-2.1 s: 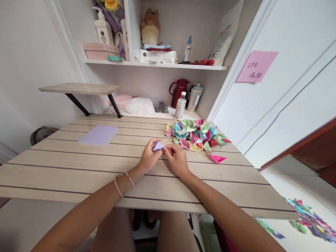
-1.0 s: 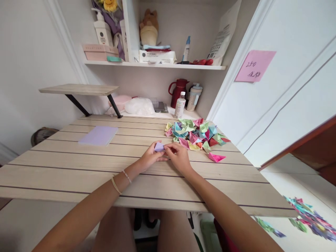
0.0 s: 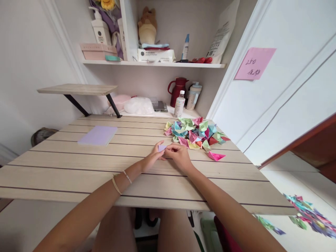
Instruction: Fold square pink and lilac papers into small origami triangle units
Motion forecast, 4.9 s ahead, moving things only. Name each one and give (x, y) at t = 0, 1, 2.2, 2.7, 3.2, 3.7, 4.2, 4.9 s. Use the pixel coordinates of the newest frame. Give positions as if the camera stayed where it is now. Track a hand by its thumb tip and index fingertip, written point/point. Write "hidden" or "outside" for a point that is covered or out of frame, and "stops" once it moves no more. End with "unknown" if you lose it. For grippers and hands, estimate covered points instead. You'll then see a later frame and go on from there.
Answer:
right hand: (165, 151)/(164, 153) (165, 152)/(163, 153) (163, 150)/(161, 150) (166, 149)/(164, 149) (166, 149)/(164, 148) (162, 153)/(160, 153) (164, 151)/(162, 150) (167, 149)/(165, 142)

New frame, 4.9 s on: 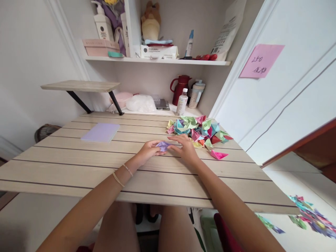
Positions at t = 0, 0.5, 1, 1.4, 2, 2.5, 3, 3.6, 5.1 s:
left hand: (163, 150)/(165, 144) (164, 150)/(163, 142) (163, 150)/(166, 150) (164, 149)/(165, 151) (163, 150)/(166, 150) (163, 150)/(167, 151) (160, 142)/(159, 141) (162, 144)/(161, 142) (162, 144)/(164, 145)
right hand: (170, 147)/(168, 140) (167, 149)/(165, 146) (168, 149)/(167, 147) (169, 148)/(168, 147) (168, 149)/(168, 144) (167, 147)/(168, 145) (171, 143)/(171, 143) (169, 148)/(167, 146) (171, 144)/(168, 141)

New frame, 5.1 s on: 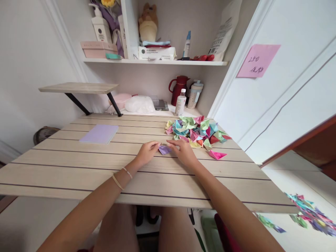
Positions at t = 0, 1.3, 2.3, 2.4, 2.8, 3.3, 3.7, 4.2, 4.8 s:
small folded lilac origami unit: (164, 150) hidden (198, 122) (198, 122) (197, 125) (161, 121) (135, 118) stops
lilac square paper sheet: (99, 134) (95, 131) (159, 137) (159, 139) (157, 146) (158, 150) (157, 153) (156, 150) (157, 134)
left hand: (161, 145)/(163, 146) (112, 138)/(110, 139) (147, 138)/(147, 136) (148, 140)/(148, 139) (149, 144)/(147, 146) (150, 147)/(150, 143) (149, 148)/(151, 141) (150, 145)/(149, 146) (149, 141)/(149, 138)
right hand: (170, 145)/(167, 142) (216, 119)/(216, 115) (167, 140)/(166, 141) (168, 141)/(166, 141) (194, 129)/(197, 126) (201, 128)/(199, 127) (151, 130)/(146, 123) (161, 160)/(157, 141) (165, 143)/(162, 139)

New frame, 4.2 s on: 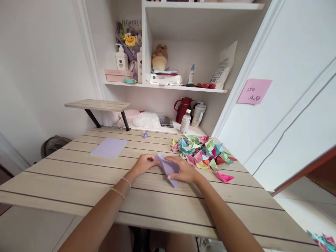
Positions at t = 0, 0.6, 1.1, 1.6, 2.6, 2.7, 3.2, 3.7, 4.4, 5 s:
lilac square paper sheet: (168, 168) (169, 153) (168, 152) (171, 155) (174, 175) (174, 174) (174, 173) (173, 173) (174, 174) (181, 182)
left hand: (159, 162)/(157, 163) (158, 158)/(157, 155) (163, 161)/(154, 149) (162, 157)/(161, 158) (164, 160)/(163, 159) (165, 160)/(163, 158) (165, 160)/(163, 158) (165, 160)/(163, 159) (164, 159)/(162, 159) (166, 172)/(165, 172)
right hand: (169, 178)/(165, 158) (174, 161)/(171, 156) (176, 156)/(181, 147) (178, 155)/(177, 153) (173, 160)/(172, 159) (174, 159)/(173, 158) (174, 158)/(174, 158) (174, 158)/(174, 158) (175, 158)/(173, 158) (174, 165)/(173, 166)

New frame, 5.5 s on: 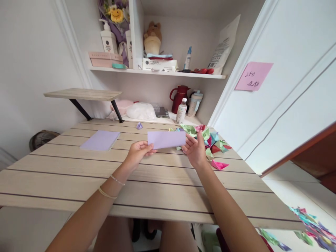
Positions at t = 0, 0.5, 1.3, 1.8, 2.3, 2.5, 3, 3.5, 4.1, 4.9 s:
lilac square paper sheet: (166, 139) (170, 140) (166, 137) (166, 137) (162, 143) (160, 141) (163, 143) (162, 142) (164, 157) (165, 157)
left hand: (154, 147)/(153, 147) (159, 150)/(158, 149) (157, 148)/(156, 147) (157, 148)/(157, 148) (162, 156)/(159, 150) (161, 154)/(159, 149) (162, 156)/(160, 151) (160, 152)/(162, 147) (159, 152)/(158, 149) (159, 153)/(157, 151)
right hand: (198, 133)/(182, 134) (161, 151)/(161, 150) (179, 140)/(179, 142) (179, 141)/(179, 142) (175, 143)/(175, 145) (166, 149)/(166, 150) (186, 138)/(185, 139) (171, 151)/(169, 146) (170, 150)/(169, 145) (171, 147)/(168, 149)

